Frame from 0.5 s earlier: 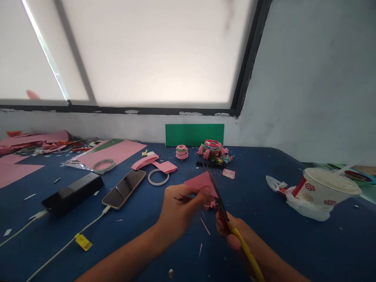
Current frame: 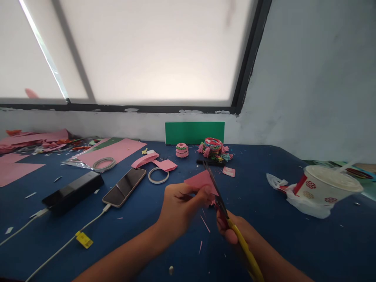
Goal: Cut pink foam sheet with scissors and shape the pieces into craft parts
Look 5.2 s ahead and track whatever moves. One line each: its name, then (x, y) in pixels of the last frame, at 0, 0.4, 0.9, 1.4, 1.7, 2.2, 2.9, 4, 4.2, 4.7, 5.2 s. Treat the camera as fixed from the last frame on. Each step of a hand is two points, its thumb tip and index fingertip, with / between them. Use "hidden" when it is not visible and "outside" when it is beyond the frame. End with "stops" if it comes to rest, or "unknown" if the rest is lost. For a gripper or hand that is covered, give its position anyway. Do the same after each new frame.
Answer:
scissors with red and yellow handles: (226, 215) (225, 214) (228, 208) (253, 201) (260, 199) (265, 209) (224, 211) (220, 218) (220, 217) (218, 215) (217, 214)
small pink sheet piece: (202, 181) (202, 181) (202, 181) (223, 216) (223, 209) (225, 210) (197, 172) stops
left hand: (208, 188)/(212, 201) (208, 187)/(213, 199) (209, 187)/(215, 199) (232, 223)/(239, 240) (217, 194)/(223, 216) (226, 203)/(220, 202) (203, 182)/(197, 172) stops
right hand: (216, 218)/(220, 232) (217, 223)/(221, 231) (227, 218)/(222, 228) (227, 209)/(230, 221) (231, 205)/(234, 218) (226, 206)/(224, 204) (223, 209)/(218, 227) (212, 219)/(212, 228) (208, 214)/(212, 228) (209, 218)/(213, 227) (206, 222)/(210, 225)

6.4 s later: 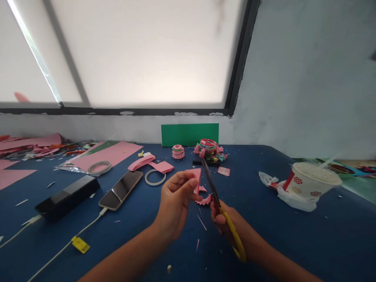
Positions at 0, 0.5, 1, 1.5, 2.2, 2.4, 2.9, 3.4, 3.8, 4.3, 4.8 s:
scissors with red and yellow handles: (220, 204) (236, 193) stops
small pink sheet piece: (194, 177) (206, 199) (211, 200) (211, 203) (214, 218) (215, 219) (219, 224) (219, 223) stops
left hand: (198, 180)/(194, 176) (218, 216)/(206, 199) (219, 210)/(219, 199) (218, 211)/(220, 197) (205, 215)/(209, 216) (206, 217)/(209, 216) (209, 224)/(218, 227) (214, 230)/(222, 231) (212, 230)/(223, 233) (214, 231)/(227, 233) (214, 233)/(227, 235)

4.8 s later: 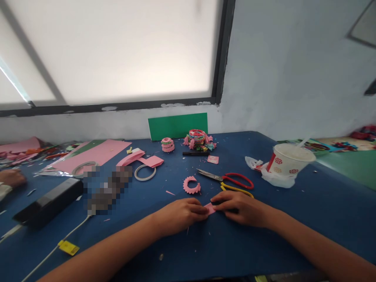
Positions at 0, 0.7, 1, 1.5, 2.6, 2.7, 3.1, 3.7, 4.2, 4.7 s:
scissors with red and yellow handles: (222, 179) (222, 179) (222, 179) (222, 179) (222, 179) (222, 179) (222, 179) (223, 181) (224, 178) (223, 207)
small pink sheet piece: (209, 209) (209, 210) (208, 210) (208, 210) (206, 199) (209, 201) (208, 205) (205, 215) (202, 214) (190, 196)
left hand: (202, 220)/(214, 220) (201, 217)/(212, 218) (200, 217)/(211, 219) (200, 217)/(210, 218) (208, 201)/(206, 204) (210, 201)/(208, 205) (215, 210)/(213, 210) (199, 217)/(203, 216) (196, 221)/(200, 218) (187, 201)/(187, 197)
right hand: (226, 211)/(212, 211) (224, 211)/(210, 212) (222, 211)/(211, 214) (224, 212)/(213, 216) (212, 199)/(216, 207) (212, 200)/(217, 210) (212, 204)/(217, 215) (232, 191)/(233, 182) (230, 183)/(232, 181) (240, 226)/(225, 221)

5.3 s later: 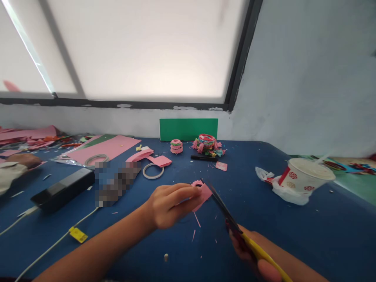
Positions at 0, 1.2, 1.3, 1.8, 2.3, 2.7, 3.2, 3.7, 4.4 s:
scissors with red and yellow handles: (238, 230) (239, 233) (239, 230) (243, 224) (251, 233) (256, 235) (254, 235) (254, 237) (263, 228)
small pink sheet piece: (203, 196) (205, 199) (205, 199) (203, 202) (202, 213) (205, 220) (205, 223) (205, 224) (206, 215)
left hand: (196, 201)/(202, 193) (200, 205)/(205, 197) (200, 206)/(205, 200) (207, 194)/(202, 202) (210, 204)/(205, 210) (213, 211)/(211, 211) (213, 216)/(212, 214) (213, 214)/(212, 214) (214, 206)/(209, 209)
right hand: (235, 226)/(233, 256) (247, 248)/(246, 257) (247, 247)/(245, 254) (235, 237)/(239, 241) (248, 248)/(250, 253) (269, 264)/(256, 252) (267, 260)/(253, 250) (268, 262)/(254, 252) (248, 232)/(255, 247)

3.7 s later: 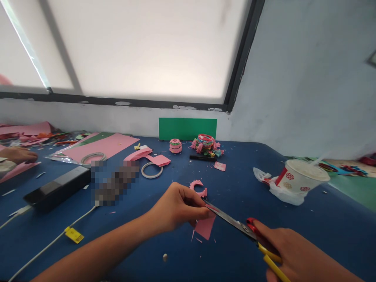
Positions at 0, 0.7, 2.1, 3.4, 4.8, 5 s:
scissors with red and yellow handles: (253, 237) (261, 228) (228, 238) (241, 203) (240, 200) (240, 200)
small pink sheet piece: (205, 224) (207, 215) (204, 202) (206, 198) (201, 206) (202, 193)
left hand: (213, 214)/(212, 214) (214, 206)/(209, 209) (206, 194)/(195, 198) (207, 193)/(207, 193) (202, 199)/(200, 199) (201, 193)/(199, 192)
right hand: (266, 261)/(253, 252) (247, 232)/(254, 247) (213, 273)/(211, 248) (243, 207)/(245, 203) (201, 198)/(204, 205) (202, 198)/(200, 199)

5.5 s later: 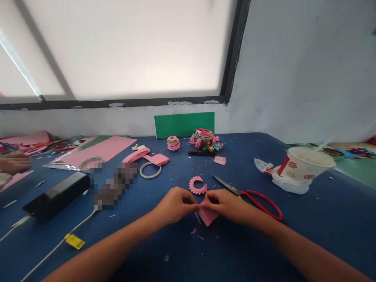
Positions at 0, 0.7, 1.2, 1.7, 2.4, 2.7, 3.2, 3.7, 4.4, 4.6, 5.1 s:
small pink sheet piece: (207, 211) (203, 210) (202, 210) (203, 211) (203, 212) (204, 212) (203, 212) (203, 211) (202, 207) stops
left hand: (200, 205)/(197, 211) (200, 202)/(197, 206) (197, 206)/(196, 210) (200, 210)/(202, 212) (199, 213)/(202, 216) (199, 213)/(202, 216) (199, 212)/(202, 216) (190, 224)/(208, 212) (202, 212)/(199, 214) (202, 211)/(202, 210) (200, 213)/(200, 216)
right hand: (203, 205)/(211, 211) (206, 201)/(212, 210) (207, 204)/(207, 210) (207, 212)/(200, 209) (207, 211)/(200, 211) (208, 210)/(201, 208) (206, 209)/(201, 211) (209, 217)/(206, 218) (206, 211)/(206, 216) (206, 209)/(209, 214) (205, 207)/(209, 212)

